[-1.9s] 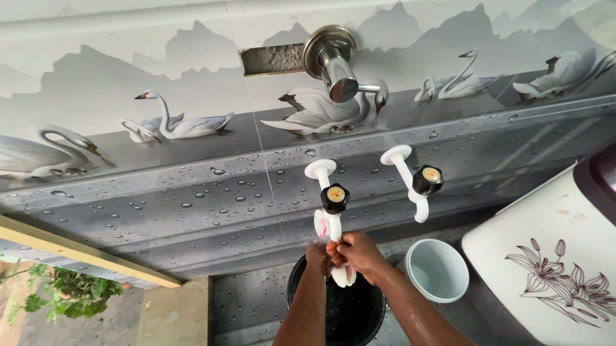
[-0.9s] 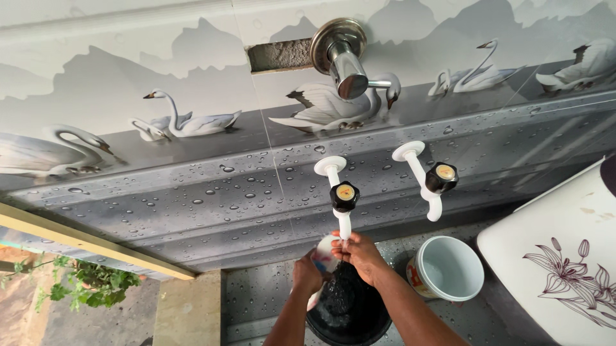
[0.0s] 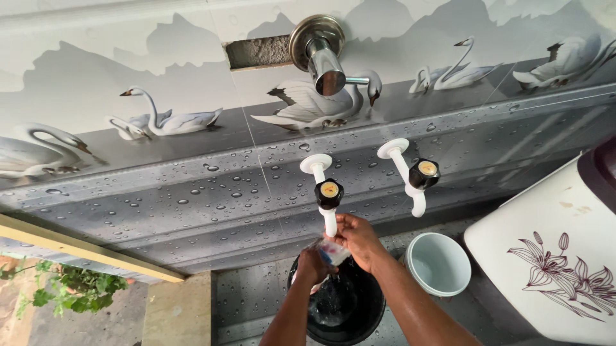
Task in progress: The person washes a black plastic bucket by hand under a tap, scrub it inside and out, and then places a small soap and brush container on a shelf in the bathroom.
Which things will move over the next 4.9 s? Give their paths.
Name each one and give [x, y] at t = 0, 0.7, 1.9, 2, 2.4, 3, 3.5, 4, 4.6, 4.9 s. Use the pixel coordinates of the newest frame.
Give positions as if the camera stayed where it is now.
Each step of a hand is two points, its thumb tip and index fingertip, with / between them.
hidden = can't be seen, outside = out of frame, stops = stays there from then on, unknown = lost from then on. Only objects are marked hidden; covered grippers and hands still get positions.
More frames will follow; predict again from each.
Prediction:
white and pink scrub brush with blue pad: [325, 259] [327, 251] [310, 259] [304, 261] [284, 268] [300, 275] [348, 271] [354, 245] [394, 179] [344, 243]
left hand: [337, 271]/[323, 248] [321, 242]/[318, 232] [311, 264]/[323, 236] [303, 265]/[318, 239] [289, 283]/[296, 245] [309, 293]/[298, 254] [349, 301]/[343, 250] [376, 270]/[344, 222] [431, 213]/[372, 147] [368, 265]/[339, 231]
right hand: [335, 227]/[328, 222] [332, 242]/[323, 246] [307, 200]/[318, 181] [306, 204]/[328, 182] [302, 195]/[328, 180] [325, 271]/[365, 230] [376, 266]/[385, 235] [426, 258]/[415, 244] [457, 229]/[438, 210] [457, 288]/[449, 259]

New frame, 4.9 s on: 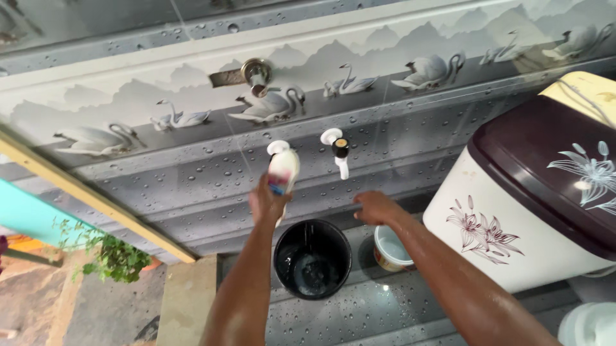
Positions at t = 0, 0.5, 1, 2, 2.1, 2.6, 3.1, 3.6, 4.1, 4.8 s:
white and pink scrub brush with blue pad: [279, 185] [317, 196] [379, 198] outside outside hidden hidden hidden hidden hidden
left hand: [293, 197]/[276, 178] [324, 208]/[313, 183] [385, 213]/[375, 190] outside outside unknown
right hand: [356, 217]/[356, 202] [393, 229]/[389, 198] [467, 250]/[472, 222] outside outside unknown

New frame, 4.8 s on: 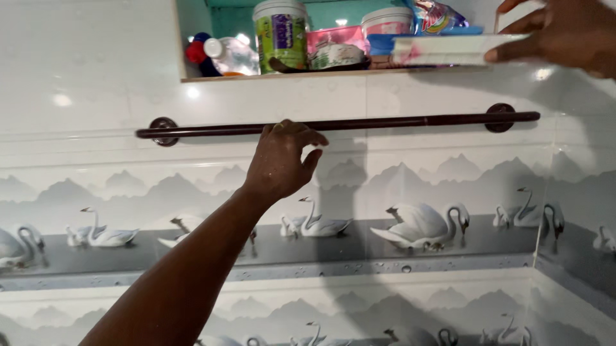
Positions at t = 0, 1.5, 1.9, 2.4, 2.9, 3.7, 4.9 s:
white and pink scrub brush with blue pad: [448, 49] outside outside outside hidden hidden hidden
left hand: [317, 155]/[323, 147] outside unknown
right hand: [491, 65]/[503, 19] outside outside outside outside unknown

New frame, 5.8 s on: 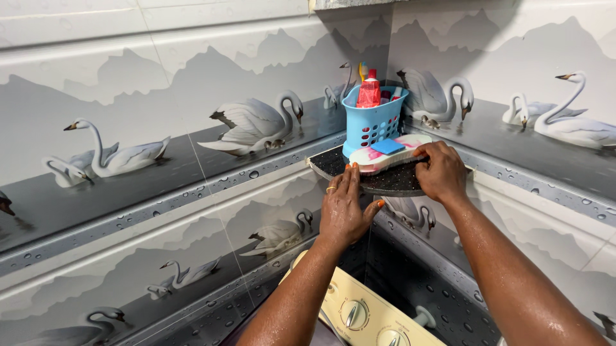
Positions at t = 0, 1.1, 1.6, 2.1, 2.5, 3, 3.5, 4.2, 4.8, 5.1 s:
white and pink scrub brush with blue pad: [390, 153] [384, 164] hidden hidden hidden hidden hidden hidden hidden hidden
left hand: [381, 202]/[351, 163] [267, 300]/[234, 258] outside outside outside outside outside outside outside outside
right hand: [422, 164]/[419, 156] [310, 234]/[317, 183] outside outside outside outside outside outside outside outside

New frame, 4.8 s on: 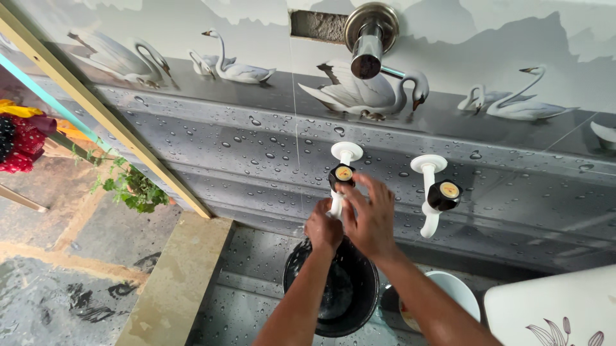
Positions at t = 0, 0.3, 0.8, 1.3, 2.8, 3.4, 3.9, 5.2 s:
black plastic bucket: [331, 286] [331, 286] [331, 286] [331, 286] [331, 286] [331, 286] [331, 286] [323, 296]
left hand: [330, 216]/[330, 201] [337, 202]/[336, 201] [340, 204]/[329, 199] [339, 200]/[327, 198] [342, 207]/[325, 200] [344, 203]/[327, 205] [325, 241]/[312, 217] [273, 324]/[259, 314]
right hand: [349, 202]/[344, 189] [324, 182]/[330, 173] [325, 187]/[330, 175] [327, 189]/[330, 177] [320, 182]/[346, 178] [337, 196]/[339, 170] [346, 213]/[351, 173] [286, 344]/[287, 330]

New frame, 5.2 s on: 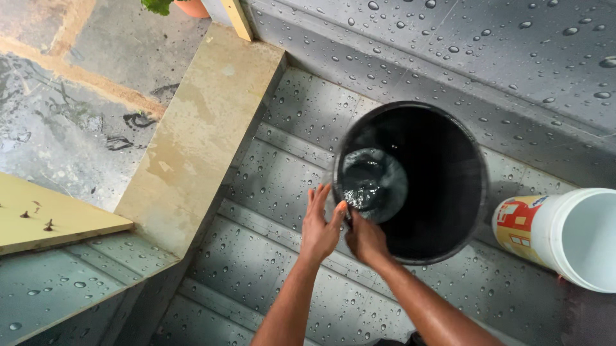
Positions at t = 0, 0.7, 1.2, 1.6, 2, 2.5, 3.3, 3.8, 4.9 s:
black plastic bucket: [409, 183] [388, 194] [393, 191] [391, 192] [392, 189] [395, 191] [393, 189] [394, 189] [389, 196]
left hand: [344, 204]/[323, 185] [379, 167]/[404, 133] [384, 174]/[416, 148] [405, 155]/[405, 132] [382, 154]/[390, 128] [404, 168]/[426, 140] [377, 141]/[377, 131] [380, 154]/[391, 124] [375, 182]/[393, 152]
right hand: [350, 231]/[353, 214] [378, 208]/[377, 196] [369, 157]/[374, 155] [404, 150]/[392, 147] [380, 225]/[373, 219] [400, 175]/[398, 172] [389, 142]/[386, 140] [464, 135]/[463, 127] [384, 155]/[393, 151]

